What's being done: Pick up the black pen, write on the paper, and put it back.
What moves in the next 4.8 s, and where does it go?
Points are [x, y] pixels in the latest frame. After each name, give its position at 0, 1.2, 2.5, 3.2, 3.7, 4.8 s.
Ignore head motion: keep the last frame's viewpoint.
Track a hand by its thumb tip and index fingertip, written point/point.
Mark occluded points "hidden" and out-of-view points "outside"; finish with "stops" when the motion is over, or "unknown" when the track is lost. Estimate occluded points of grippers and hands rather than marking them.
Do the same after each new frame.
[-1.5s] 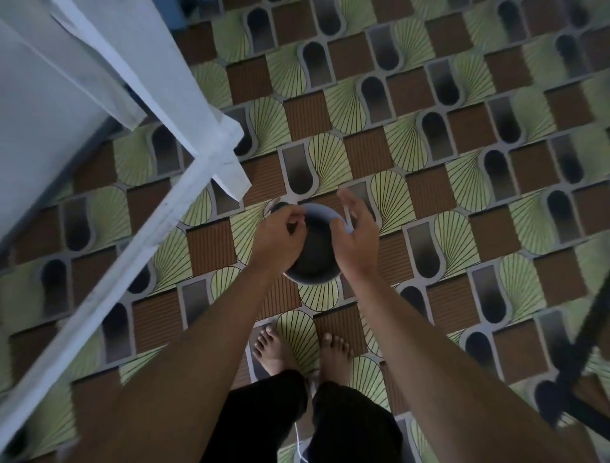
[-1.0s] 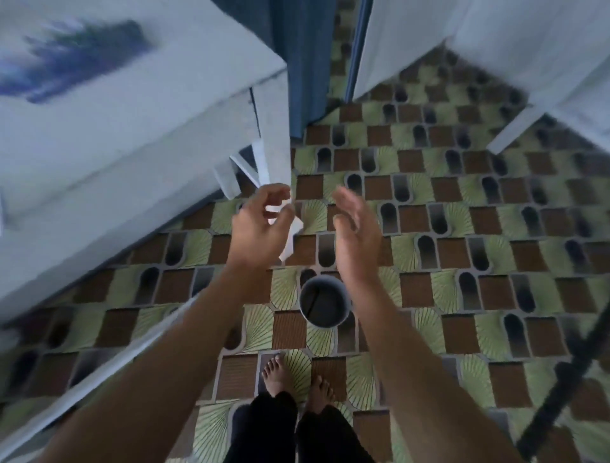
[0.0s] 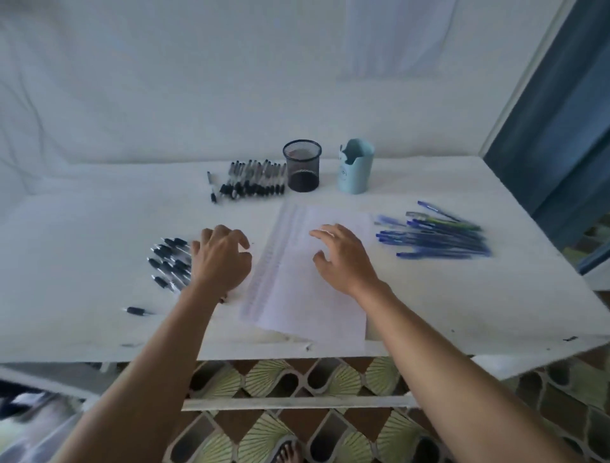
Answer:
black pen with clear barrel: hidden [259, 225] [268, 219] stops
left hand: [244, 253]/[246, 245] [273, 227]/[264, 239] [279, 233]/[271, 231] [280, 233]/[274, 229] [282, 233]/[274, 229] [295, 217]/[289, 215]
right hand: [320, 254]/[315, 235] [318, 241]/[314, 219] stops

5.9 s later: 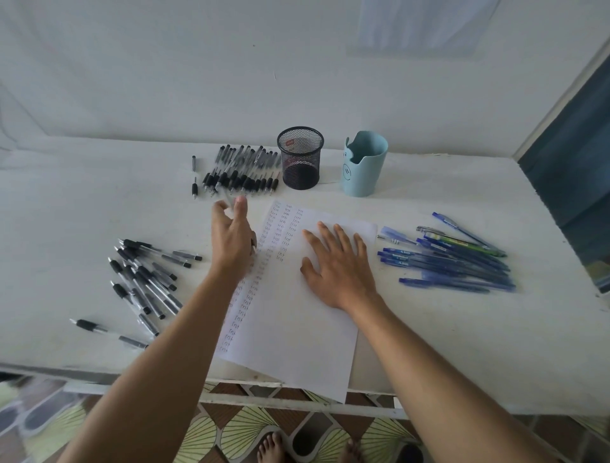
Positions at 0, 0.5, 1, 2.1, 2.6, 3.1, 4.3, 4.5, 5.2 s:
black pen with clear barrel: [242, 223] [224, 201] [226, 170] hidden hidden hidden hidden hidden hidden
black pen with clear barrel: [169, 251] hidden hidden [170, 244] [231, 249] [231, 214] [251, 230] stops
left hand: [242, 202]/[242, 206] [233, 191]/[229, 209] [222, 182]/[235, 177] [202, 246]/[200, 234] [268, 233]/[262, 239] [248, 214]/[263, 190] [262, 246]/[255, 244] stops

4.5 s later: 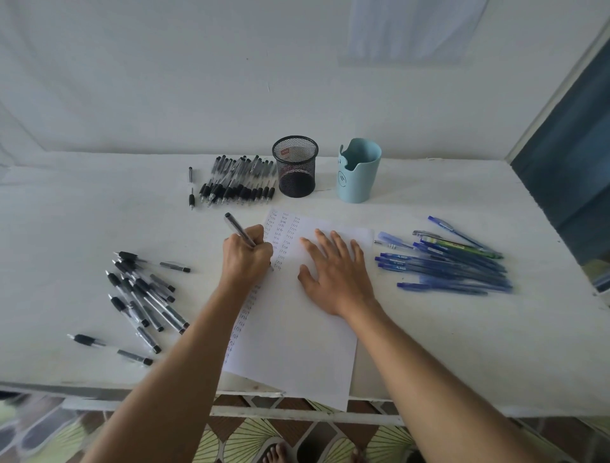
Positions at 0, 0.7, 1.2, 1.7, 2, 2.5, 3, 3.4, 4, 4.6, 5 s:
black pen with clear barrel: [247, 240] [251, 241] [239, 238] [236, 236] [215, 195] [196, 186] stops
black pen with clear barrel: [153, 262] [153, 262] [153, 262] [153, 262] [153, 262] [156, 259] [159, 256] [162, 254] [237, 257] [247, 236] [243, 242]
left hand: [259, 255]/[252, 252] [261, 256]/[253, 252] [258, 250]/[252, 250] [240, 213]/[251, 234] [209, 193]/[220, 205] [193, 195]/[201, 192] [189, 246]/[203, 237] [188, 257]/[190, 248] [264, 247]/[243, 264] [270, 224]/[270, 239] [259, 260]/[248, 257]

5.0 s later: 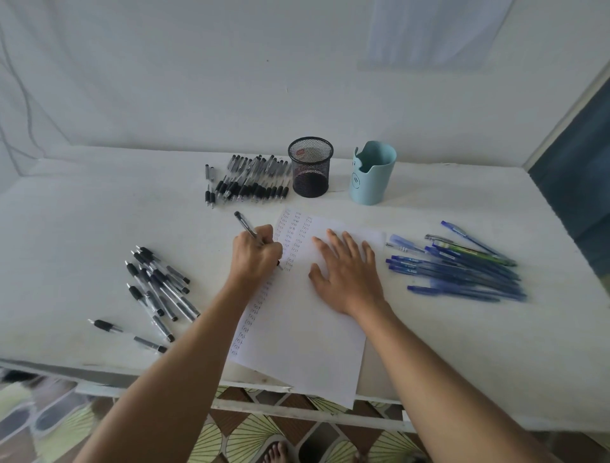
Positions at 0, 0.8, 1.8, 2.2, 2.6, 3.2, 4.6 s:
black pen with clear barrel: [257, 239] [262, 240] [262, 242] [253, 231] [242, 216] [246, 175] hidden
left hand: [271, 256]/[261, 253] [271, 257]/[262, 253] [271, 258]/[265, 253] [258, 210]/[262, 216] [247, 213]/[247, 203] [248, 182]/[255, 178] [167, 272]/[191, 259]

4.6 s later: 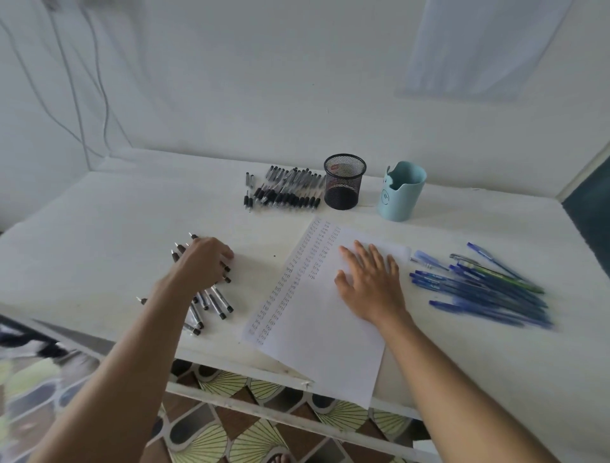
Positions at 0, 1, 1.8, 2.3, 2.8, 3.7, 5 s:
black pen with clear barrel: [210, 252] [287, 241] [288, 247] [296, 244] [297, 246] [293, 246] [269, 185]
left hand: [207, 263]/[227, 254] [311, 239]/[299, 248] [304, 260]/[293, 261] [296, 263]/[295, 258] [299, 263]/[296, 258] [298, 263]/[296, 259] [264, 192]/[268, 186]

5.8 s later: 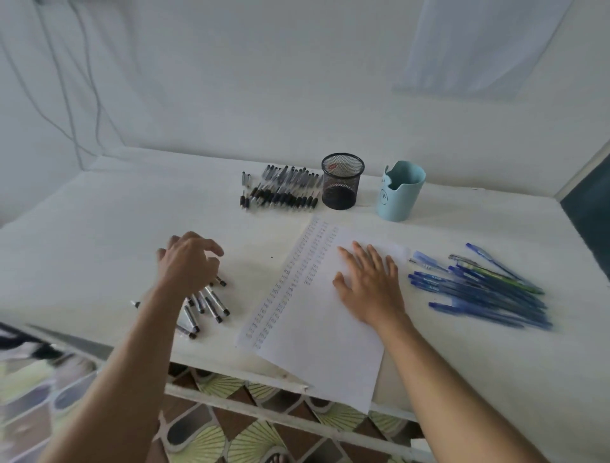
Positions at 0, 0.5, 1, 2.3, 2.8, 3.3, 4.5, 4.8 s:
black pen with clear barrel: hidden [198, 265] [236, 233] [283, 254] [283, 253] [285, 253] [273, 247] [280, 242]
left hand: [210, 259]/[222, 253] [212, 275]/[230, 264] [247, 230]/[255, 222] [309, 258]/[299, 263] [290, 269]/[285, 263] [291, 269]/[286, 265] [294, 247]/[291, 243] [281, 222]/[295, 227]

